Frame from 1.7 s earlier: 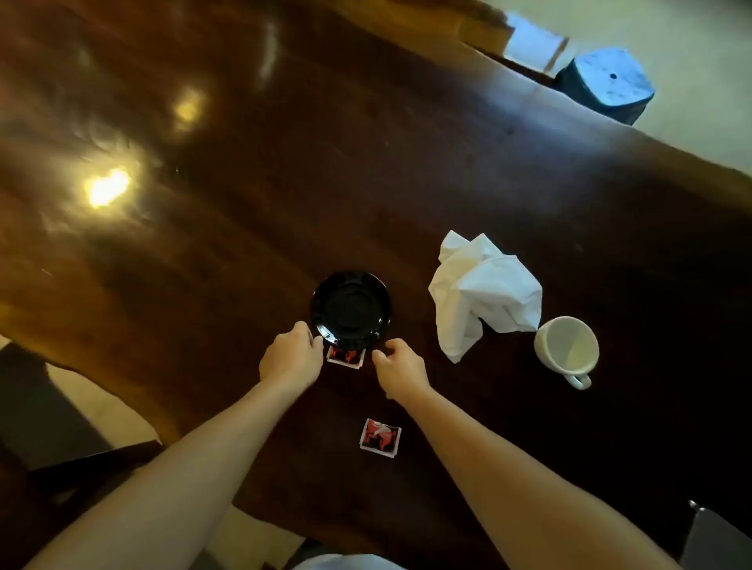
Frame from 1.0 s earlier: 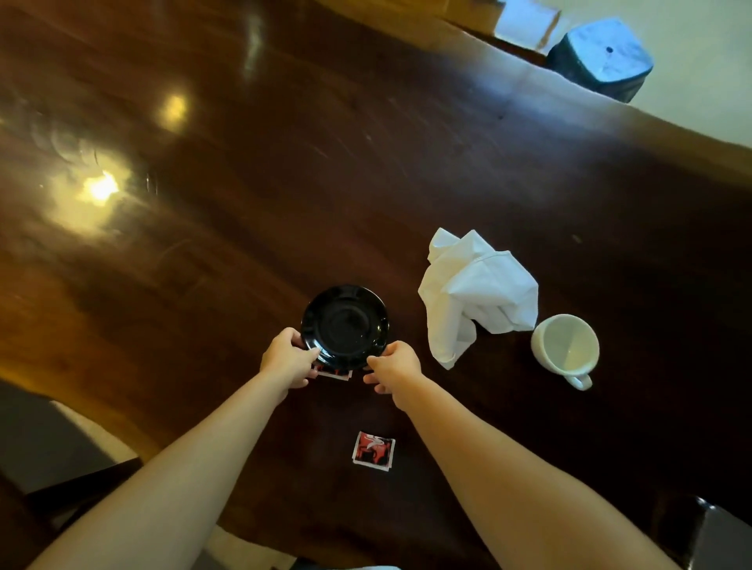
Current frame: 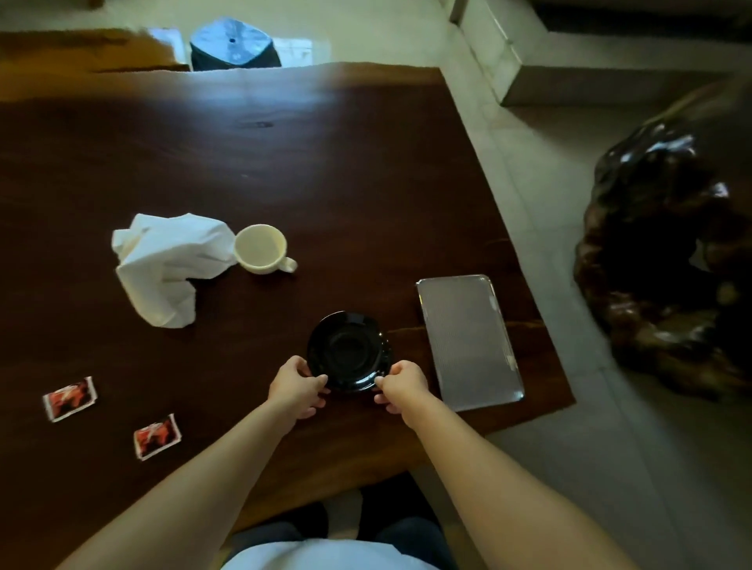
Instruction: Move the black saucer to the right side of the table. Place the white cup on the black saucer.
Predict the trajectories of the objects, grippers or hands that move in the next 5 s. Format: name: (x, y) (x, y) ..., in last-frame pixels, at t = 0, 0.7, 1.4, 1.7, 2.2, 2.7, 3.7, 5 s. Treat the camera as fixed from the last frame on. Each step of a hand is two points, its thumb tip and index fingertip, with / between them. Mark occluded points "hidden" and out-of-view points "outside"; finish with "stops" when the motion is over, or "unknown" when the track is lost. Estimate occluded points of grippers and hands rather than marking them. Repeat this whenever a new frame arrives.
black saucer: (349, 351) (377, 360) stops
white cup: (262, 249) (262, 249) (262, 249) (262, 249) (262, 250) (270, 256) (372, 338) (378, 352)
left hand: (323, 373)/(315, 370) (356, 382)/(349, 380) (324, 336)/(312, 330) (271, 282)/(252, 277) (268, 278)/(234, 249) (281, 273)/(245, 245) (376, 358)/(346, 320) (344, 373)/(336, 355)
right hand: (381, 379)/(387, 369) (409, 382)/(413, 375) (389, 327)/(392, 327) (317, 262)/(312, 255) (290, 268)/(281, 222) (279, 278)/(281, 247) (381, 362)/(383, 325) (404, 332)/(398, 304)

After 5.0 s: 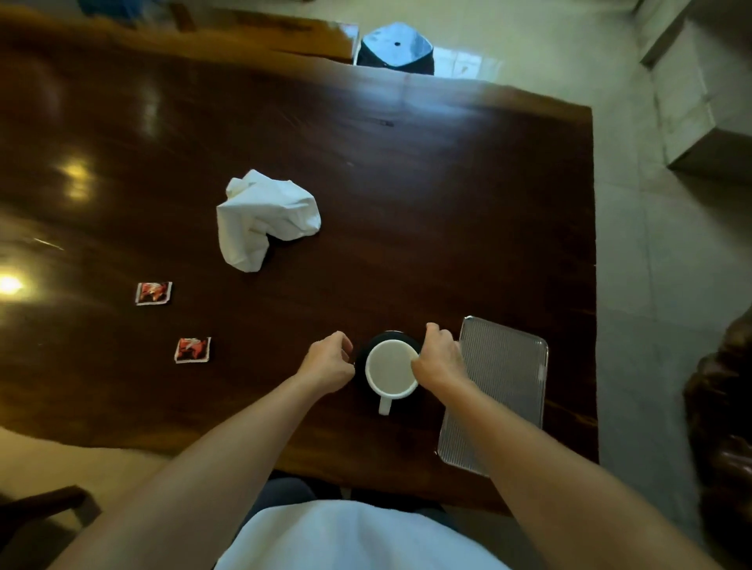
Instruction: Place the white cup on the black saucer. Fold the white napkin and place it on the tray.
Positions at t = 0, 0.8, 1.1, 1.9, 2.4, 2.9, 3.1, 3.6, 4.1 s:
white cloth napkin: (263, 215) (266, 214) (269, 224) (264, 200) (291, 140) (272, 40) (279, 150) (290, 290) (303, 318)
left hand: (347, 368)/(349, 348) (217, 219)/(218, 223) (236, 196)/(232, 199) (218, 155)/(225, 153) (133, 46)/(134, 49) outside (73, 91)/(84, 78) (159, 260)/(166, 265) (198, 269)/(197, 271)
right hand: (421, 356)/(429, 327) (264, 219)/(261, 217) (254, 189)/(247, 182) (287, 132)/(278, 129) (369, 43)/(357, 46) outside (419, 110)/(404, 121) (389, 247)/(378, 253) (385, 263)/(384, 269)

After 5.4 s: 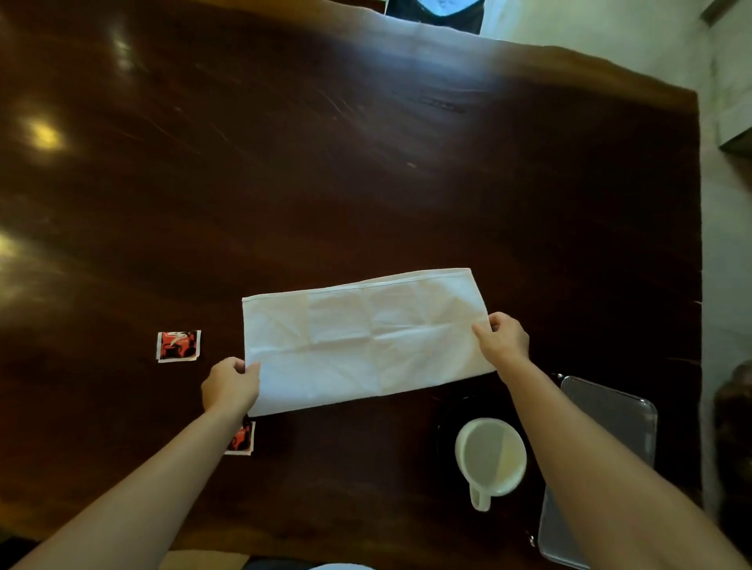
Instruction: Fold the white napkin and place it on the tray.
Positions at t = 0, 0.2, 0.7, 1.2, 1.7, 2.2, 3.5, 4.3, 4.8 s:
white cloth napkin: (370, 338) (369, 336) (366, 328) (367, 331) (365, 326) (340, 343) (331, 345) (352, 389) (386, 410)
left hand: (255, 363)/(254, 378) (258, 369)/(256, 383) (262, 371)/(256, 389) (265, 371)/(260, 389) (273, 381)/(274, 392) (264, 368)/(269, 373) (276, 339)/(271, 338) (339, 375)/(362, 368) (366, 405)/(383, 406)
right hand: (477, 321)/(477, 327) (488, 304)/(483, 314) (484, 265)/(476, 266) (473, 319)/(490, 307) (431, 265)/(428, 281) (321, 427)/(328, 412) (389, 325)/(385, 325) (363, 378)/(344, 385) (412, 410)/(419, 382)

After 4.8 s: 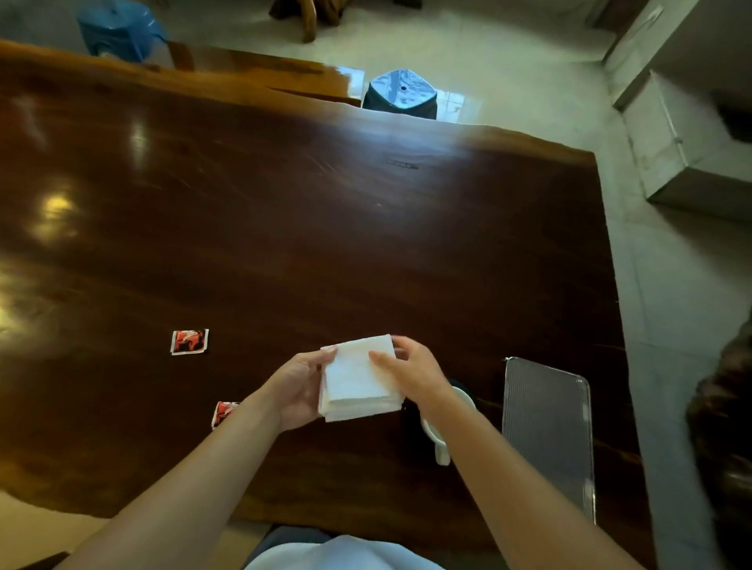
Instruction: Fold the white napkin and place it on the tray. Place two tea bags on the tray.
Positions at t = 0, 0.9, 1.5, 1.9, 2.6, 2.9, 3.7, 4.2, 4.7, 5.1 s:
white cloth napkin: (360, 377) (518, 405) (545, 403) (546, 399) stops
red and black tea bag: (189, 341) (189, 341) (189, 341) (189, 341) (189, 341) (189, 341) (194, 340) (224, 351) (286, 334) (386, 396)
red and black tea bag: (224, 414) (224, 414) (224, 414) (224, 414) (224, 414) (224, 414) (225, 412) (242, 360) (316, 350) (389, 407)
left hand: (339, 352)/(354, 358) (511, 421)/(507, 397) (545, 406)/(529, 386) (539, 416)/(536, 408) (333, 408)/(329, 395) (230, 438)/(234, 426) (189, 345)/(174, 327) (225, 354)/(222, 349) (296, 342)/(303, 343) (396, 399)/(402, 413)
right hand: (374, 353)/(381, 341) (543, 427)/(545, 413) (588, 436)/(586, 410) (593, 432)/(588, 406) (366, 391)/(360, 388) (279, 406)/(275, 400) (233, 412)/(224, 396) (239, 366)/(238, 358) (314, 350)/(309, 331) (383, 400)/(393, 378)

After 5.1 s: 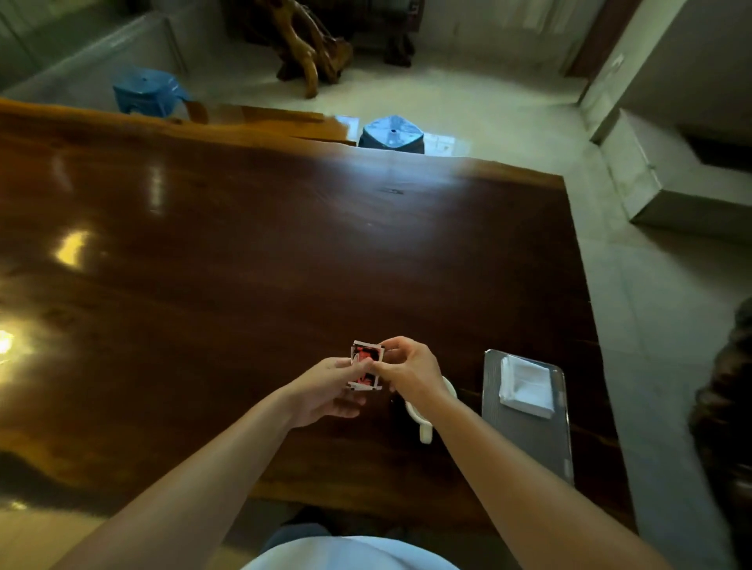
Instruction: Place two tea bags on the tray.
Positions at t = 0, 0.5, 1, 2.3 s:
red and black tea bag: (365, 362) (442, 414) (480, 424) (509, 447)
red and black tea bag: (369, 373) (451, 424) (530, 446) (544, 460)
left hand: (373, 362)/(381, 378) (450, 408)/(461, 426) (486, 422)/(490, 424) (511, 454)/(502, 467)
right hand: (364, 365)/(373, 350) (453, 416)/(446, 407) (542, 449)/(539, 437) (554, 471)/(561, 477)

